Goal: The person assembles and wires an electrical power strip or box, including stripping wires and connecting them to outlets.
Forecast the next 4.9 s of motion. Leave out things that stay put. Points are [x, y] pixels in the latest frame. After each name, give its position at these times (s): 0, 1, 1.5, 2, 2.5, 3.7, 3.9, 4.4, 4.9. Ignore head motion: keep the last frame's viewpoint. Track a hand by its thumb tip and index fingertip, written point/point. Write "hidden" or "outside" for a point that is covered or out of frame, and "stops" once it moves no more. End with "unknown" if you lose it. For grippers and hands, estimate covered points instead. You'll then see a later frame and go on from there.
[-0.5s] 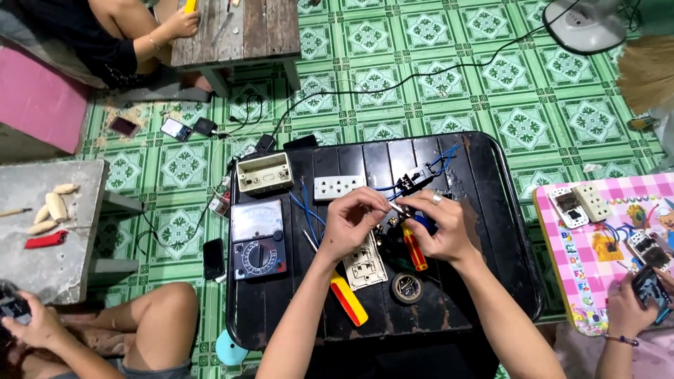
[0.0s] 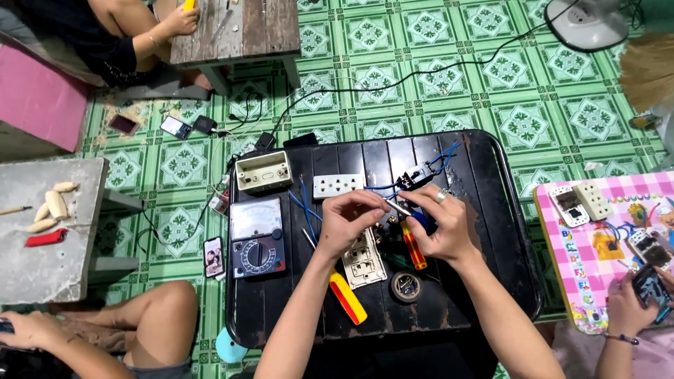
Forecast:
left hand: [388, 213]/[382, 208] [390, 219]/[385, 213] [387, 213]/[385, 208] [388, 208]/[388, 202] [389, 205]/[384, 192] [380, 201]/[380, 195] stops

